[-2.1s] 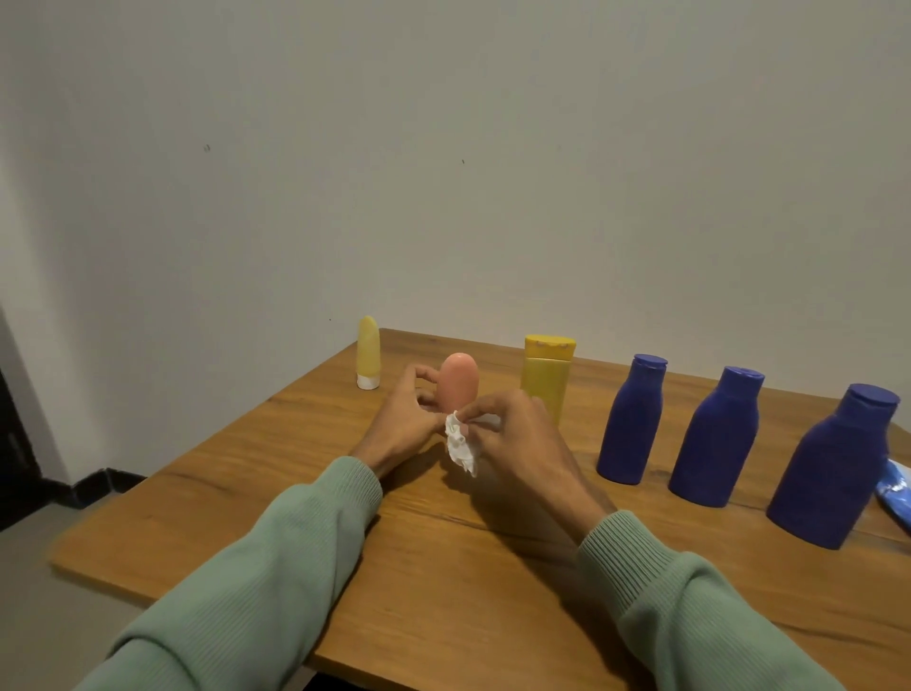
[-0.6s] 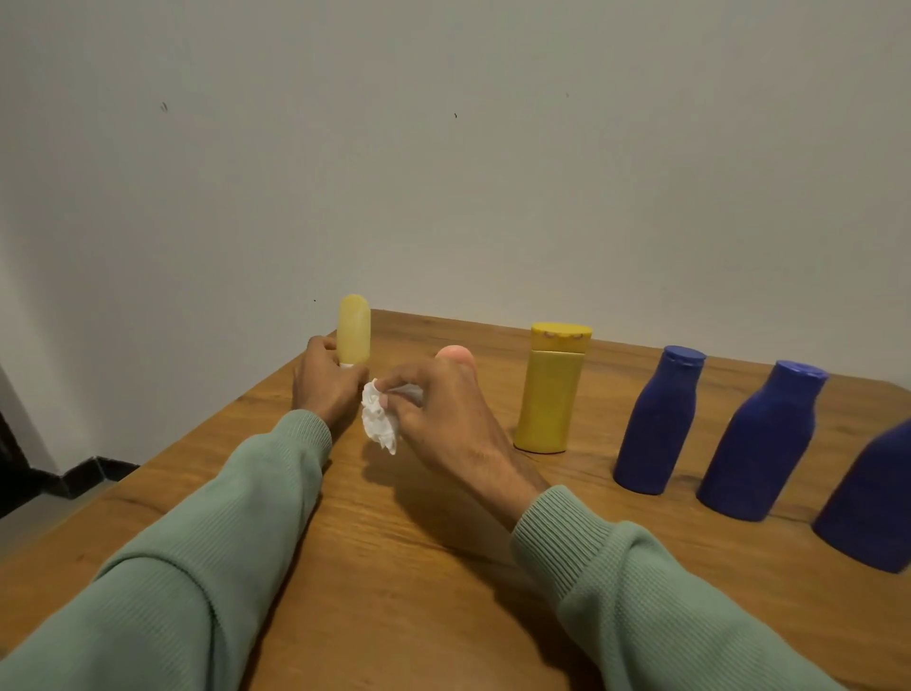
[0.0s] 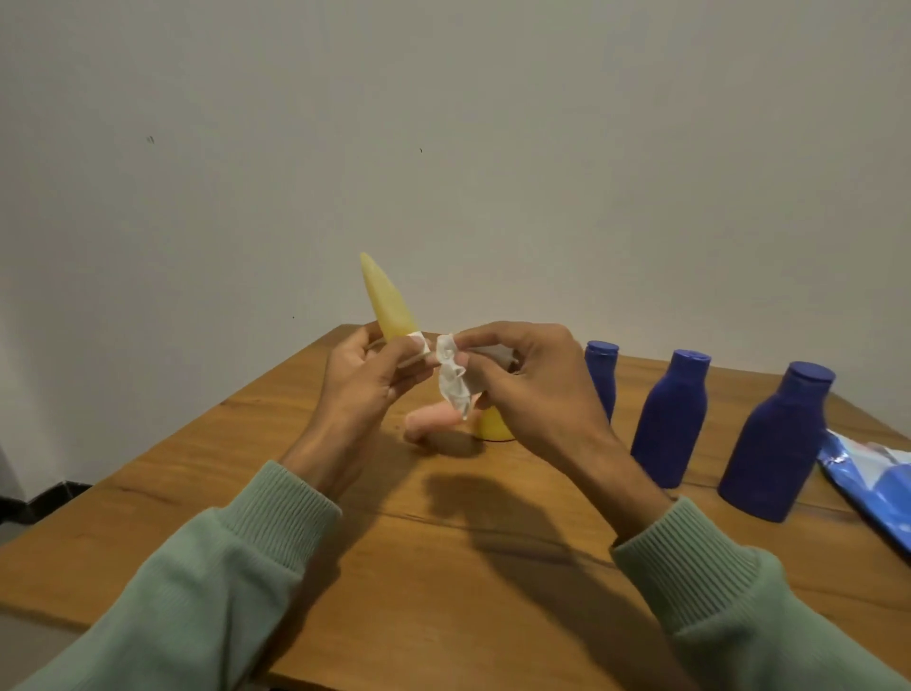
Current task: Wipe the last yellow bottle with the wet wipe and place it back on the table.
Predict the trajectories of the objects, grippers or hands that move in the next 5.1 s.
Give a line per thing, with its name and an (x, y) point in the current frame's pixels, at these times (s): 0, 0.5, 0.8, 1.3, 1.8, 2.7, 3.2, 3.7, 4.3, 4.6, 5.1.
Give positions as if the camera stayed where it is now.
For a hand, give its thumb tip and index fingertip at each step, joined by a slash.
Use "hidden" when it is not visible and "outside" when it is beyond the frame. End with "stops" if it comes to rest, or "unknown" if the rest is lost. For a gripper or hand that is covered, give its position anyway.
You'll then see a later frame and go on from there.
pale yellow squeeze bottle with white cap: (393, 308) (469, 358) (530, 385) (597, 411) (610, 414) (620, 428) (625, 452) (601, 426) (594, 421) (614, 438) (628, 459)
crumpled white wet wipe: (453, 375) (498, 405) (548, 422) (589, 430) (577, 459) (590, 451) (630, 413) (612, 422) (604, 447) (634, 403) (620, 425)
left hand: (421, 342)/(421, 334) (498, 407)/(497, 379) (535, 441)/(546, 403) (577, 465)/(603, 439) (595, 479)/(609, 461) (599, 482)/(623, 467) (603, 499)/(615, 489) (579, 460)/(609, 458) (570, 453)/(609, 463) (589, 472)/(601, 471) (606, 501)/(619, 501)
right hand: (458, 351)/(452, 331) (503, 382)/(494, 360) (552, 408)/(545, 368) (592, 427)/(583, 386) (586, 462)/(570, 418) (599, 452)/(585, 414) (635, 411)/(626, 372) (627, 410)/(615, 372) (610, 431)/(600, 399) (645, 397)/(641, 358) (632, 416)/(620, 382)

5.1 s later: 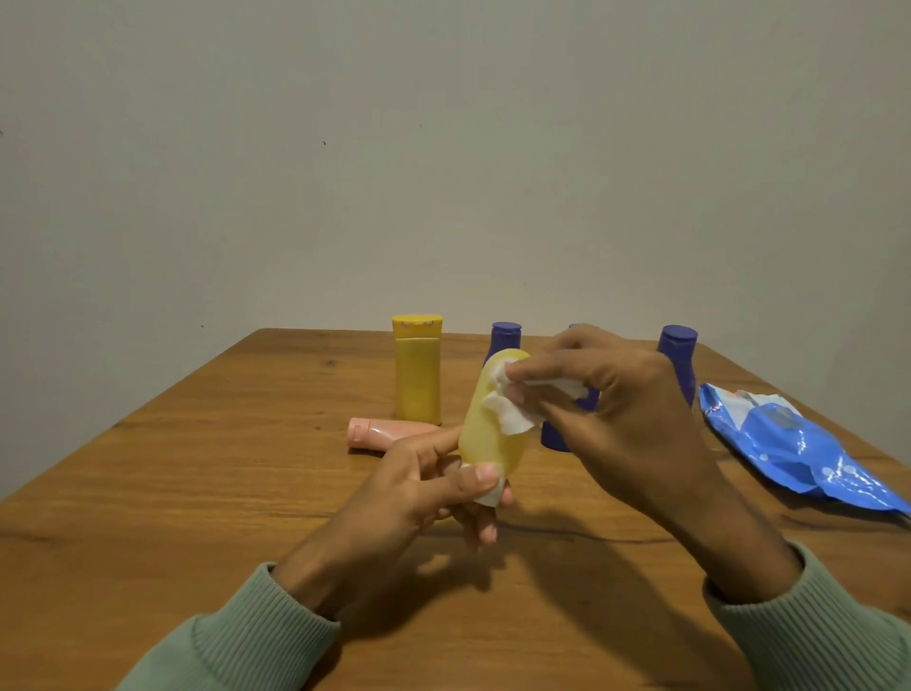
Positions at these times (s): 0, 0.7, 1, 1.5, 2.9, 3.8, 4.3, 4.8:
pale yellow squeeze bottle with white cap: (495, 425) (488, 408) (471, 394) (468, 395) (493, 412) (470, 393) (471, 386) (481, 379)
crumpled white wet wipe: (510, 398) (501, 414) (489, 427) (496, 408) (499, 394) (494, 410) (490, 421) (478, 422)
left hand: (500, 469)/(515, 468) (492, 443)/(513, 449) (473, 429)/(506, 439) (475, 423)/(502, 430) (494, 458)/(510, 434) (475, 423)/(507, 420) (461, 415)/(493, 406) (495, 440)/(496, 408)
right hand: (520, 388)/(506, 357) (510, 406)/(493, 376) (492, 418)/(478, 388) (504, 403)/(493, 374) (509, 386)/(499, 355) (499, 402)/(491, 376) (499, 407)/(491, 379) (485, 415)/(474, 377)

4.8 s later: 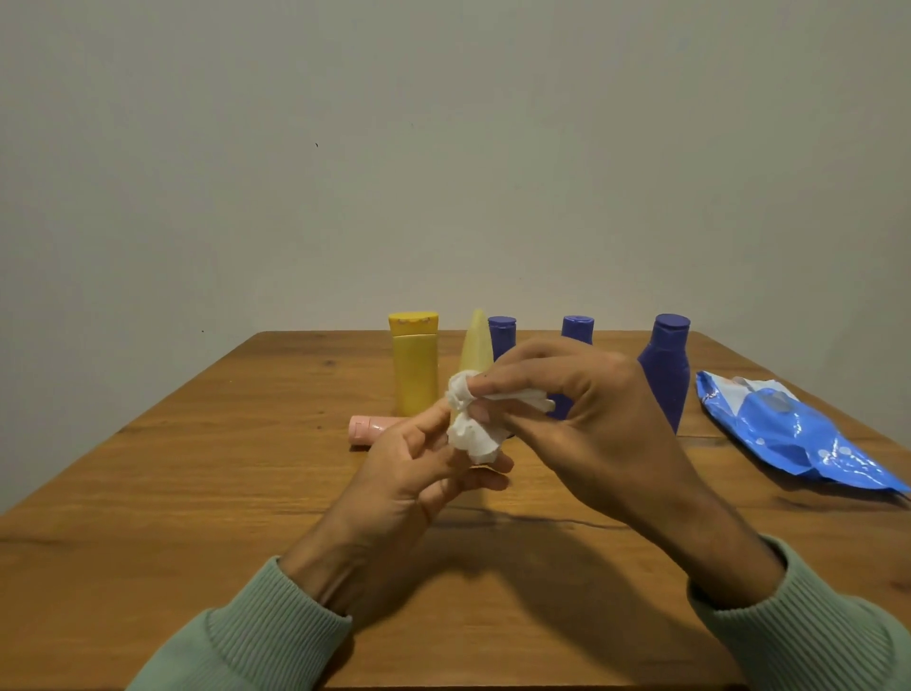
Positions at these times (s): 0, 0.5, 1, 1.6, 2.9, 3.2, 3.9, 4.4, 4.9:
pale yellow squeeze bottle with white cap: (475, 373) (465, 381) (469, 391) (482, 397) (480, 396) (487, 401) (490, 420) (480, 396) (475, 407)
crumpled white wet wipe: (473, 415) (481, 425) (489, 419) (495, 416) (485, 403) (490, 410) (491, 406) (472, 433) (510, 402)
left hand: (490, 431)/(491, 401) (473, 415)/(503, 399) (466, 422)/(509, 427) (490, 435)/(514, 426) (492, 451)/(502, 417) (502, 461)/(506, 417) (510, 465)/(516, 432) (499, 466)/(509, 440) (493, 449)/(506, 439)
right hand: (479, 407)/(468, 371) (488, 418)/(467, 386) (494, 408)/(480, 385) (501, 404)/(484, 383) (497, 410)/(483, 375) (492, 405)/(481, 374) (493, 404)/(483, 373) (477, 436)/(457, 406) (510, 395)/(496, 371)

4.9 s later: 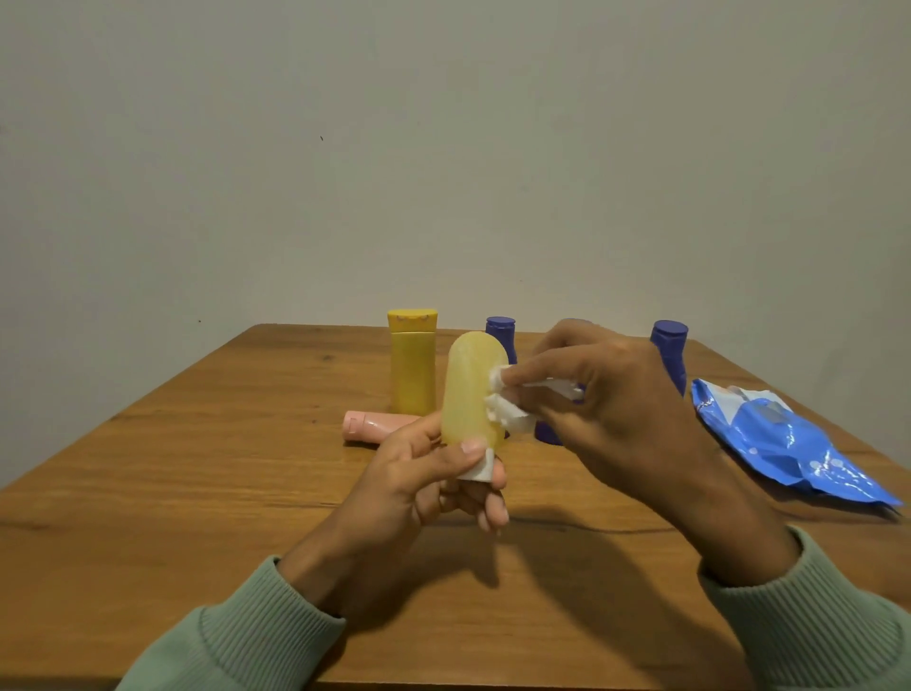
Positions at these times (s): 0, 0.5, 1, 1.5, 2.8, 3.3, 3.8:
pale yellow squeeze bottle with white cap: (473, 405) (464, 406) (467, 405) (476, 415) (480, 431) (477, 442) (485, 440)
crumpled white wet wipe: (508, 400) (491, 406) (491, 401) (498, 398) (506, 388) (472, 415) (493, 388)
left hand: (489, 447)/(502, 438) (470, 439)/(497, 433) (477, 443)/(500, 433) (496, 464)/(507, 436) (504, 458)/(504, 458) (502, 469)/(502, 468) (509, 473)/(506, 462)
right hand: (508, 393)/(495, 370) (489, 400)/(485, 374) (494, 395)/(484, 372) (504, 386)/(490, 363) (512, 375)/(505, 347) (482, 418)/(463, 390) (498, 388)/(485, 360)

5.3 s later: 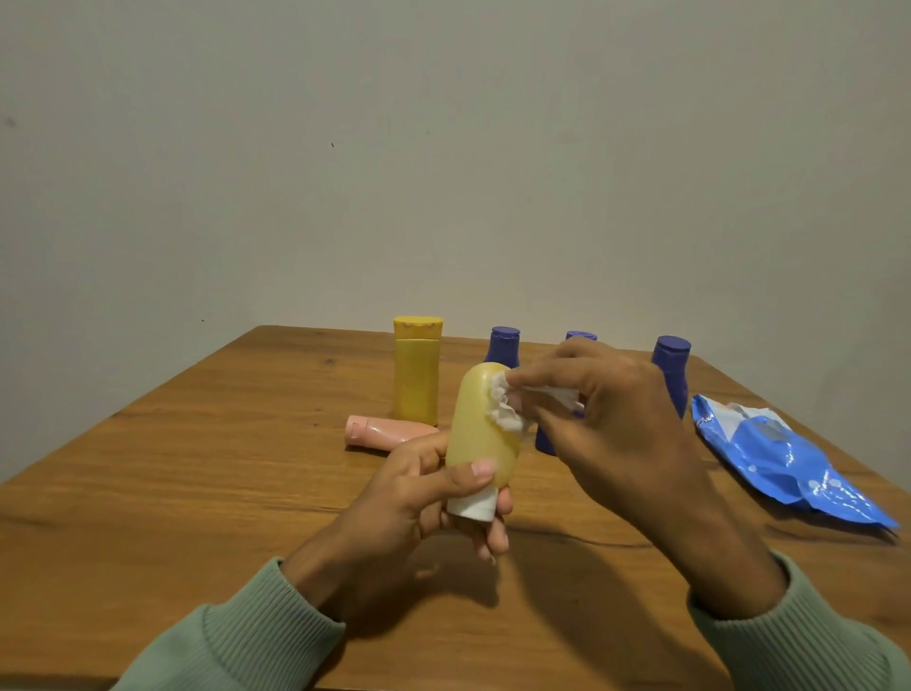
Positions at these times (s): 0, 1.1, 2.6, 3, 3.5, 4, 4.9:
pale yellow squeeze bottle with white cap: (483, 439) (444, 408) (433, 416) (437, 407) (434, 397) (463, 408) (485, 431)
crumpled white wet wipe: (505, 403) (472, 440) (456, 444) (456, 467) (453, 473) (491, 406) (534, 378)
left hand: (502, 465)/(512, 460) (451, 413)/(487, 417) (445, 411)/(483, 416) (454, 411)/(464, 424) (445, 402)/(466, 412) (478, 420)/(499, 422) (502, 462)/(504, 433)
right hand: (515, 399)/(500, 368) (477, 439)/(463, 406) (462, 454)/(476, 438) (457, 476)/(445, 450) (463, 466)/(437, 440) (503, 396)/(491, 364) (545, 370)/(539, 341)

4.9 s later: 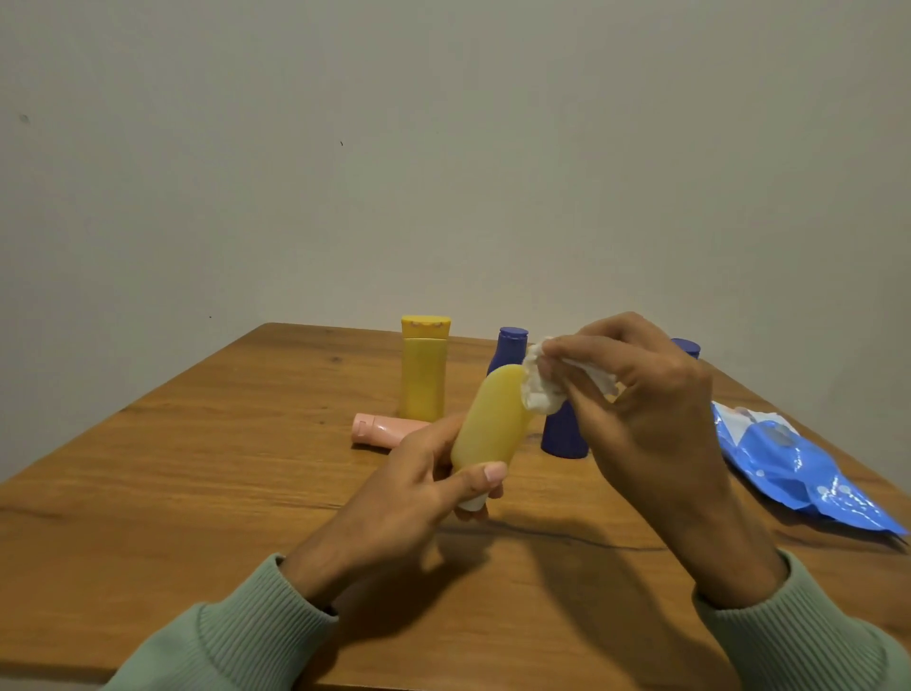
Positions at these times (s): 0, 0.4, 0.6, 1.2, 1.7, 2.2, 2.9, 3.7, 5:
pale yellow squeeze bottle with white cap: (492, 432) (496, 443) (489, 450) (485, 430) (490, 430) (484, 428) (476, 415) (478, 410) (499, 444)
crumpled white wet wipe: (542, 379) (513, 396) (491, 419) (485, 429) (509, 397) (514, 394) (497, 422) (490, 425) (515, 398)
left hand: (510, 463)/(511, 434) (513, 479)/(516, 457) (515, 477)/(516, 457) (507, 462)/(506, 455) (512, 460)/(511, 449) (497, 451)/(508, 456) (493, 434)/(509, 445) (482, 430)/(506, 400) (500, 466)/(527, 440)
right hand: (554, 371)/(548, 343) (517, 385)/(519, 359) (498, 413)/(495, 381) (496, 432)/(485, 399) (520, 391)/(514, 359) (522, 384)/(519, 353) (501, 417)/(494, 392) (492, 413)/(489, 383) (517, 387)/(510, 360)

